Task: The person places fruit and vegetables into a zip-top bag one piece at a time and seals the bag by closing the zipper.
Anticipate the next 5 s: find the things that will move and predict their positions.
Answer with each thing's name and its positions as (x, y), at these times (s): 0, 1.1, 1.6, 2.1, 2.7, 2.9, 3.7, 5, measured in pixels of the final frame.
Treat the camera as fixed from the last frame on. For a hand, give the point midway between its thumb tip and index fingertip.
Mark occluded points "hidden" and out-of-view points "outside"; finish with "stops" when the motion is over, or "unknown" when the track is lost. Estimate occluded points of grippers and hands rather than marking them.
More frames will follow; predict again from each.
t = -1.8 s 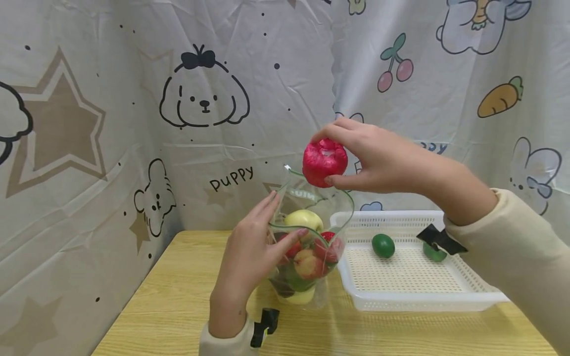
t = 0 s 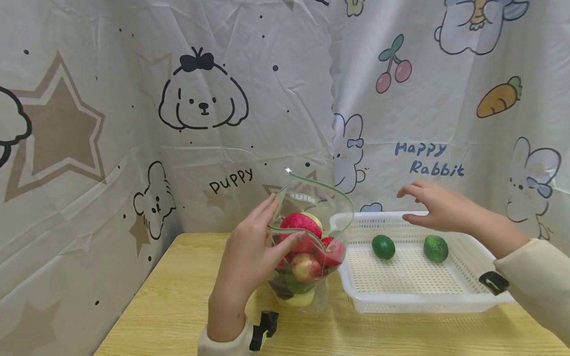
bumpy green avocado: (436, 248) hidden hidden hidden (407, 250) (405, 251) (399, 224) (351, 169)

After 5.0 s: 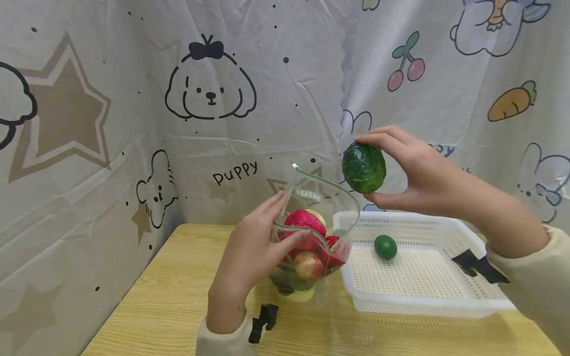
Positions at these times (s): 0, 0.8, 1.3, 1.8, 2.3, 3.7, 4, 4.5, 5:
bumpy green avocado: (363, 167) (333, 222) stops
right hand: (353, 171) (329, 195) (337, 197) (352, 196) (358, 209) (370, 251) (369, 255) (367, 257) (361, 244)

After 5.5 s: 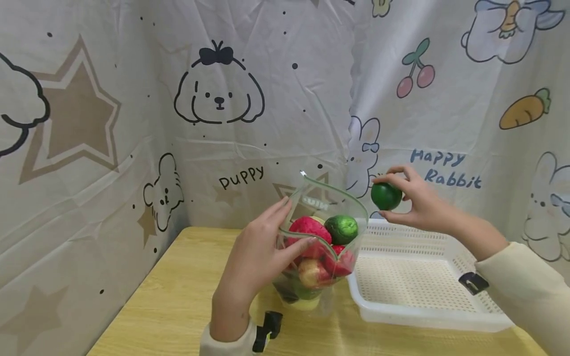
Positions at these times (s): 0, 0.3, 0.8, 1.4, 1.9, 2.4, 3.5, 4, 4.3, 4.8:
red pomegranate: (309, 236) (309, 236) (309, 236) (309, 236) (309, 236) (310, 234) (309, 259) (317, 257) (323, 244) (330, 240)
bumpy green avocado: (340, 229) (340, 229) (340, 229) (340, 229) (340, 229) (346, 229) (335, 227) (327, 226) (323, 214) (333, 210)
smooth dark green lime: (387, 194) (381, 165) (342, 176) (321, 210) (321, 210) (324, 209) (283, 252) (284, 268) (290, 254) (297, 260)
clear zip-top bag of produce: (314, 247) (315, 247) (314, 247) (314, 249) (313, 247) (320, 245) (314, 257) (315, 262) (314, 252) (322, 257)
left hand: (297, 219) (298, 218) (297, 218) (297, 218) (296, 219) (294, 212) (265, 202) (268, 221) (266, 212) (270, 207)
right hand: (368, 199) (364, 173) (332, 182) (326, 182) (366, 188) (344, 230) (357, 258) (374, 240) (376, 219) (380, 213)

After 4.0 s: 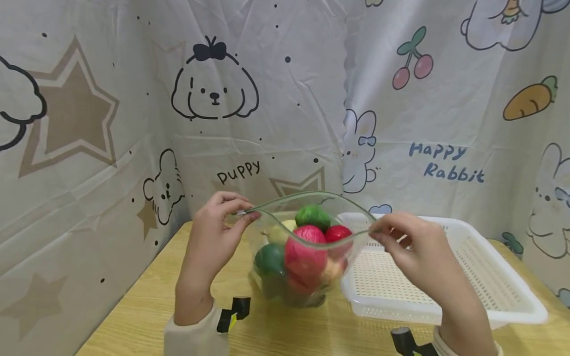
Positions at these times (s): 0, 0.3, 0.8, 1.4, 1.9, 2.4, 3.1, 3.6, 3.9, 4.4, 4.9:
red pomegranate: (305, 250) (313, 237) (320, 233) (323, 233) (326, 245) (327, 256) (323, 267) (336, 262) (331, 265) (331, 267) (329, 261)
bumpy green avocado: (313, 219) (311, 207) (320, 204) (321, 204) (331, 213) hidden hidden (330, 232) (327, 236) (327, 237) (330, 230)
smooth dark green lime: (270, 260) (278, 247) (285, 252) (287, 251) (292, 256) (296, 265) (299, 272) (300, 265) (300, 268) (297, 269) (290, 266)
clear zip-top bag of produce: (300, 254) (302, 245) (309, 250) (309, 248) (309, 252) (311, 261) (312, 264) (314, 263) (312, 266) stops
left hand: (256, 214) (255, 205) (259, 201) (263, 199) (280, 207) (286, 226) (285, 244) (280, 228) (308, 226) (301, 225) (288, 213)
right hand: (360, 233) (364, 213) (369, 206) (379, 197) (334, 213) (297, 232) (304, 232) (327, 219) (320, 224) (323, 224) (333, 220)

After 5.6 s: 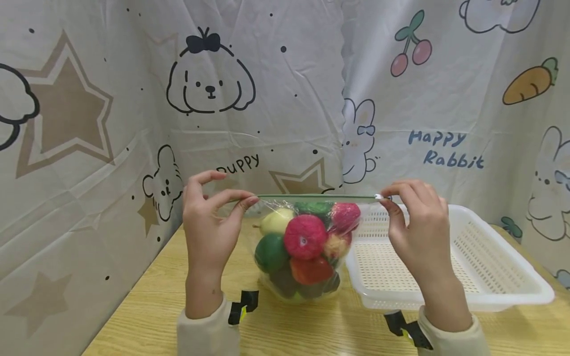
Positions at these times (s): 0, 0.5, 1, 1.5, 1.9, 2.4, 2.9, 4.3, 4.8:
red pomegranate: (305, 237) (306, 238) (312, 244) (313, 224) (309, 207) (295, 192) (299, 190) (314, 202) (306, 204)
bumpy green avocado: (313, 209) (314, 209) (317, 215) (314, 199) hidden hidden hidden (330, 218) (324, 216)
smooth dark green lime: (272, 252) (273, 253) (275, 265) (281, 249) (280, 229) (276, 216) (275, 208) (292, 205) (284, 209)
clear zip-top bag of produce: (305, 247) (307, 248) (307, 258) (305, 251) (301, 244) (297, 236) (298, 236) (308, 237) (305, 241)
white plastic basket: (435, 254) (435, 254) (435, 254) (435, 254) (435, 254) (435, 254) (435, 254) (450, 248) (437, 237)
left hand: (248, 198) (249, 200) (251, 203) (232, 192) (258, 204) (274, 214) (282, 219) (287, 244) (290, 245)
right hand: (374, 198) (376, 197) (377, 194) (342, 206) (322, 217) (307, 236) (311, 241) (351, 252) (345, 241)

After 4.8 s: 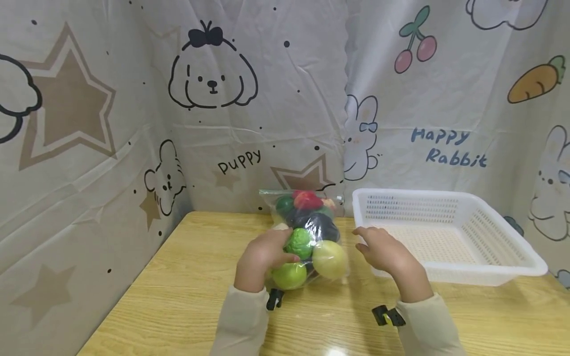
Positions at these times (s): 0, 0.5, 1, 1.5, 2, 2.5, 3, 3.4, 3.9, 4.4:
left hand: (290, 241) (280, 235) (274, 239) (278, 243) (278, 243) (278, 244) (279, 243) (279, 242) (257, 264) (258, 262)
right hand: (346, 238) (335, 262) (342, 275) (335, 267) (340, 273) (331, 278) (328, 277) (333, 280) (334, 272) (341, 284)

